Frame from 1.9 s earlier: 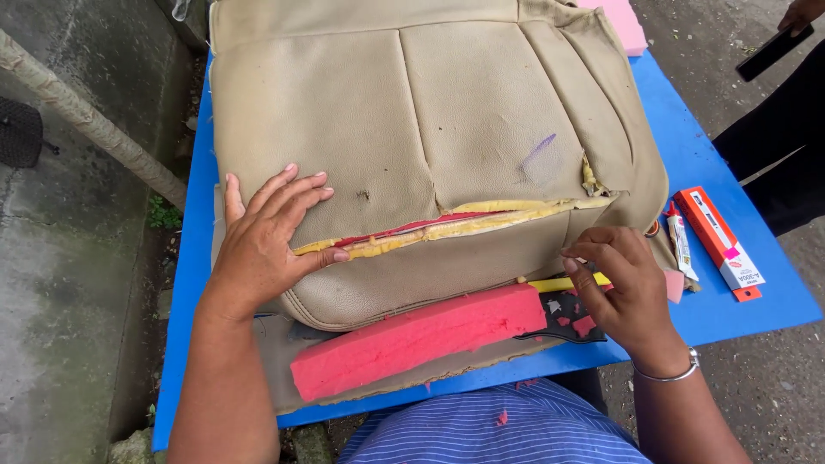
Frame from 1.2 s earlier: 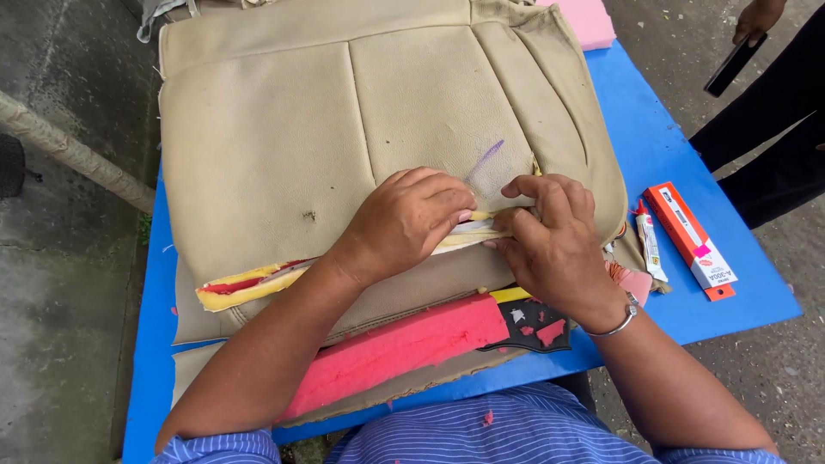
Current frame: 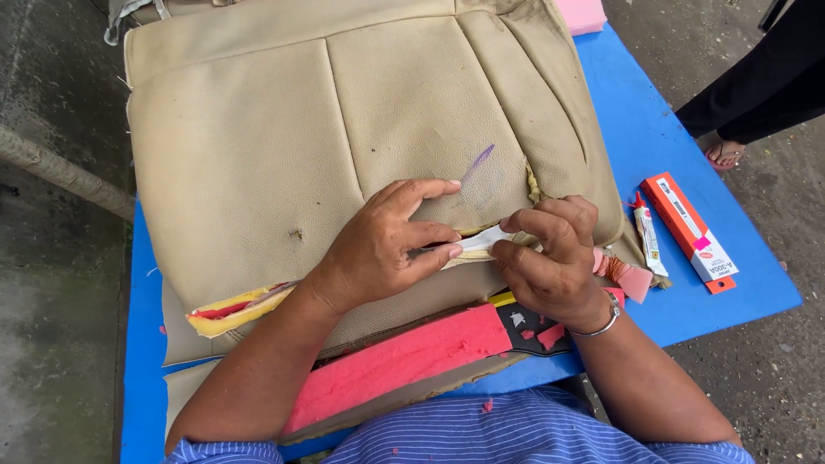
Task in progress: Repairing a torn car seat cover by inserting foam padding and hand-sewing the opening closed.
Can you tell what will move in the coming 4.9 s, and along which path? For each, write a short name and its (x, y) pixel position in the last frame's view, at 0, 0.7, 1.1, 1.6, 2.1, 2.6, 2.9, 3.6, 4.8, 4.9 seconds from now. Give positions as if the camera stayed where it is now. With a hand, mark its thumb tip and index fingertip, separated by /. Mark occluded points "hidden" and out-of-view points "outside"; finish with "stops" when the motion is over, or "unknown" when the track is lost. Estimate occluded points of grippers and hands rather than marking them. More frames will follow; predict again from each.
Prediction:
beige leather car seat cover: (363, 168) (368, 165) (364, 166) (368, 160) (370, 160) (372, 160) (370, 152) (361, 141) stops
orange-handled scissors: hidden hidden hidden hidden hidden hidden (599, 225) (599, 225) (629, 193) (631, 196)
left hand: (457, 248)/(458, 238) (472, 264)/(456, 264) (404, 270)/(401, 246) (454, 241)/(443, 241) (449, 231)/(449, 232) (453, 225)/(450, 219) (438, 195)/(433, 195) (402, 173)/(397, 180) (372, 164)/(368, 177) (373, 165)/(367, 178)
right hand: (495, 242)/(498, 253) (494, 252)/(469, 244) (480, 258)/(476, 246) (486, 229)/(489, 236) (492, 205)/(484, 218) (484, 220)/(488, 213) (671, 193)/(680, 204) (624, 205)/(621, 197) (617, 191)/(636, 177) (625, 193)/(636, 175)

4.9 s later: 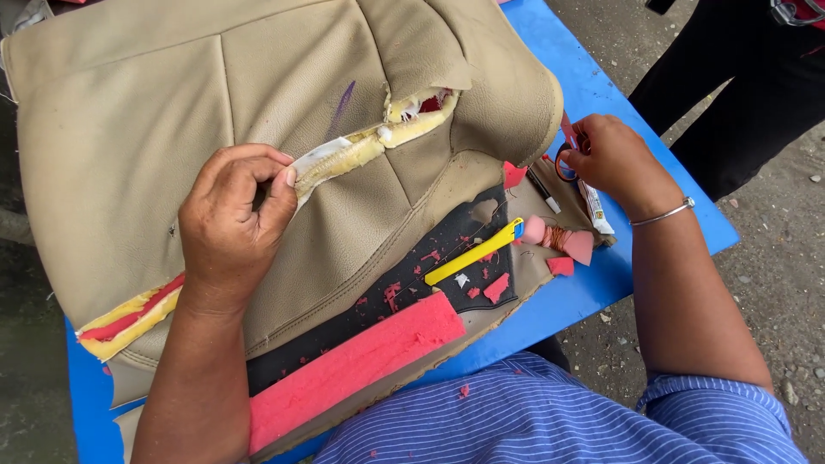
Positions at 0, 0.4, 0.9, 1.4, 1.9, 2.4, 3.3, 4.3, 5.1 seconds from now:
beige leather car seat cover: (271, 139) (270, 141) (277, 147) (270, 148) (272, 147) (273, 150) (277, 168) stops
sewing needle with brown thread: hidden hidden outside hidden hidden hidden (305, 185) (327, 167) (371, 45)
left hand: (284, 164)/(281, 180) (285, 166)/(285, 183) (336, 203)/(332, 204) (312, 183)/(309, 191) (320, 181)/(317, 199) (329, 193)/(327, 193) (328, 206)/(328, 211) (350, 218)/(344, 215) (359, 224)/(366, 223)
right hand: (565, 154)/(574, 135) (527, 145)/(535, 144) (614, 19)/(628, 30) (583, 96)/(570, 102) (522, 210)/(502, 197) (579, 222)/(568, 226) (350, 195)/(331, 173) (325, 185)/(331, 183) (378, 111)/(372, 136)

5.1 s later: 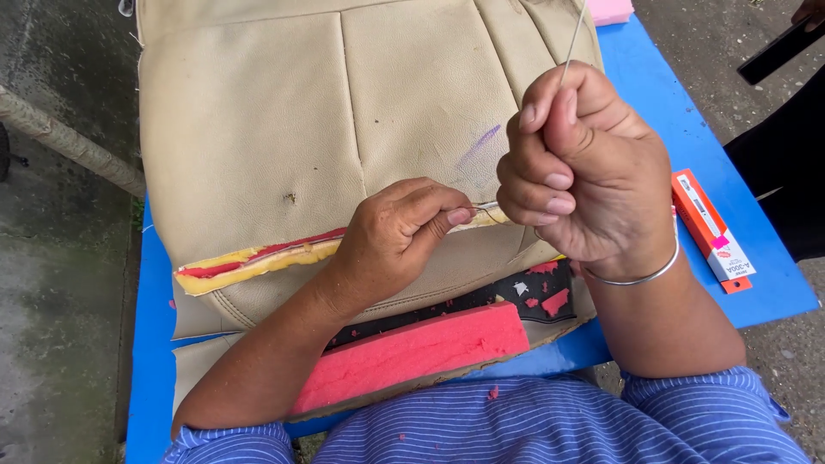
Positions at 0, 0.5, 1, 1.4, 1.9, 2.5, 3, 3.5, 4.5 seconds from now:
sewing needle with brown thread: (574, 41) hidden hidden hidden (636, 268) (585, 198) (564, 216) (590, 221) (595, 170)
left hand: (466, 212)/(469, 212) (434, 229)/(441, 247) (390, 184)/(399, 204) (346, 350)/(404, 328) (453, 220)/(458, 181) (540, 166)/(539, 162) (532, 148)/(529, 148) (541, 168)/(556, 158) (546, 160)/(547, 159)
right hand: (557, 105)/(540, 127) (559, 21)/(532, 42) (814, 2)/(818, 43) (771, 268)/(729, 249) (656, 293)/(637, 272) (605, 209)/(578, 194) (568, 212)/(554, 197) (571, 207)/(555, 190) (625, 160)/(616, 168)

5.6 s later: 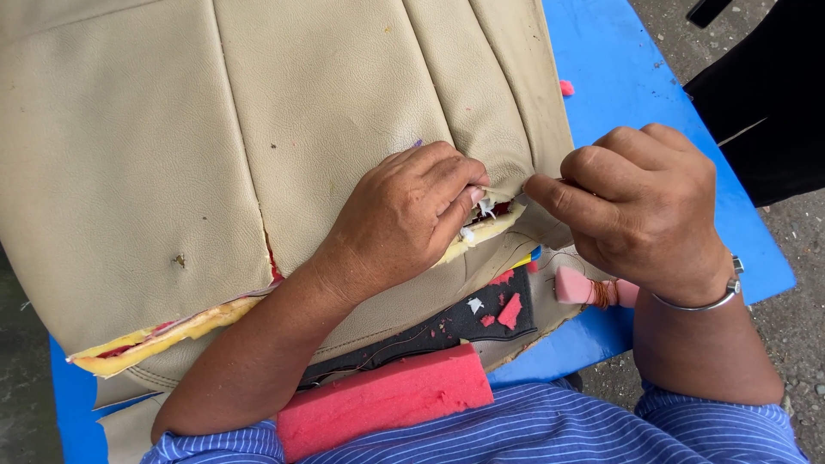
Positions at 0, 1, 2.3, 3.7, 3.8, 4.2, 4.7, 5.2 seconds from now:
beige leather car seat cover: (276, 165) (273, 166) (268, 177) (275, 184) (276, 184) (271, 189) (261, 185) (257, 184)
sewing needle with brown thread: (521, 193) (509, 197) (486, 202) (509, 203) (510, 203) (546, 208) (449, 242) (448, 236)
left hand: (476, 186)/(478, 186) (469, 189)/(477, 182) (464, 187)/(481, 178) (408, 235)/(428, 229) (405, 238)/(427, 232) (431, 259)/(399, 257) (412, 250)/(407, 252) (410, 246)/(413, 246)
right hand: (569, 170)/(534, 183) (564, 171)/(520, 184) (510, 174)/(501, 193) (539, 173)/(524, 190) (543, 172)/(522, 191) (589, 188)/(584, 190) (469, 229)/(490, 231) (473, 220)/(464, 224)

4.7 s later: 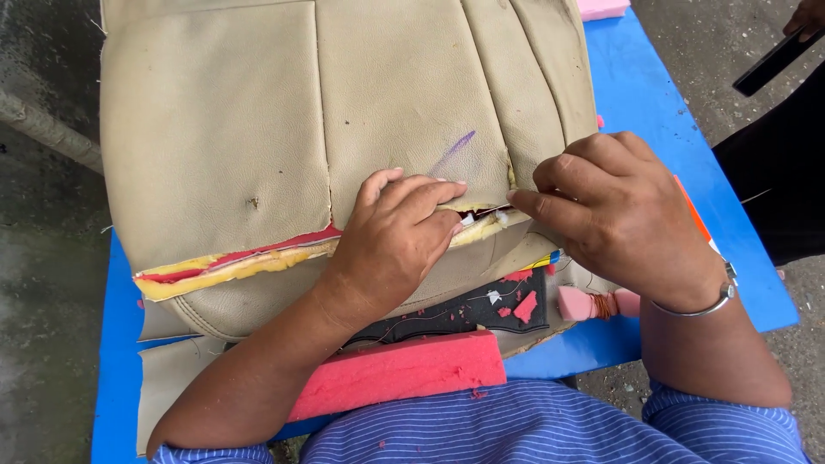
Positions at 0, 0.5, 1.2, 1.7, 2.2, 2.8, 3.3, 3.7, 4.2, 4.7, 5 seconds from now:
sewing needle with brown thread: (494, 209) (494, 202) (484, 204) (487, 203) (482, 203) (478, 213) (478, 213) (480, 217) (476, 219) stops
left hand: (458, 218)/(453, 219) (459, 211)/(460, 213) (458, 217)/(453, 218) (453, 216)/(454, 220) (459, 206)/(454, 211) (444, 222)/(456, 219) (455, 201)/(448, 217) (445, 246)/(456, 223) (451, 217)/(445, 213) (448, 212)/(433, 218) (449, 212)/(430, 218)
right hand: (513, 199)/(530, 202) (518, 190)/(509, 193) (518, 169)/(493, 192) (497, 183)/(489, 193) (491, 190)/(484, 199) (515, 187)/(482, 204) (485, 199)/(488, 211) (482, 204)/(487, 212) (475, 212)/(478, 212) (497, 204)/(478, 204) (501, 198)/(490, 204)

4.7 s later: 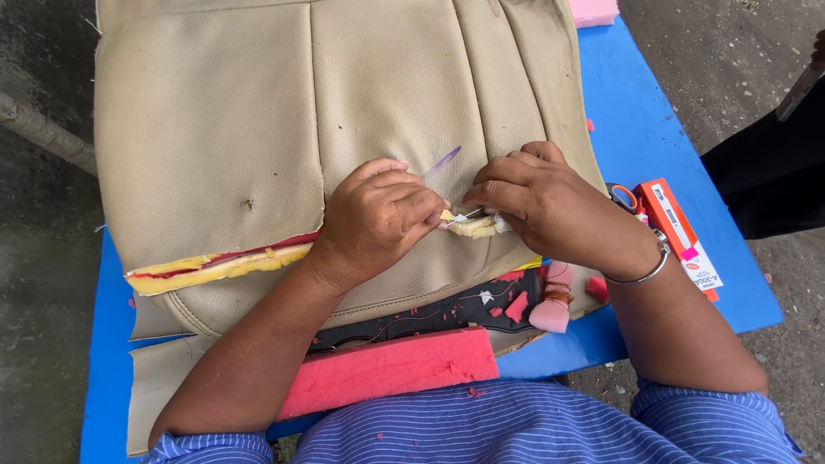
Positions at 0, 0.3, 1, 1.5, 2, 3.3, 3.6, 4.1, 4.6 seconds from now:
sewing needle with brown thread: (469, 213) (464, 216) (442, 229) (429, 242) (427, 231) hidden hidden hidden hidden
right hand: (490, 205)/(471, 205) (494, 199)/(483, 205) (483, 194)/(478, 202) (461, 233)/(449, 227) (427, 283)/(420, 279) (451, 154)/(436, 115) (469, 266)/(483, 211) (536, 38)/(519, 63) (453, 32)/outside

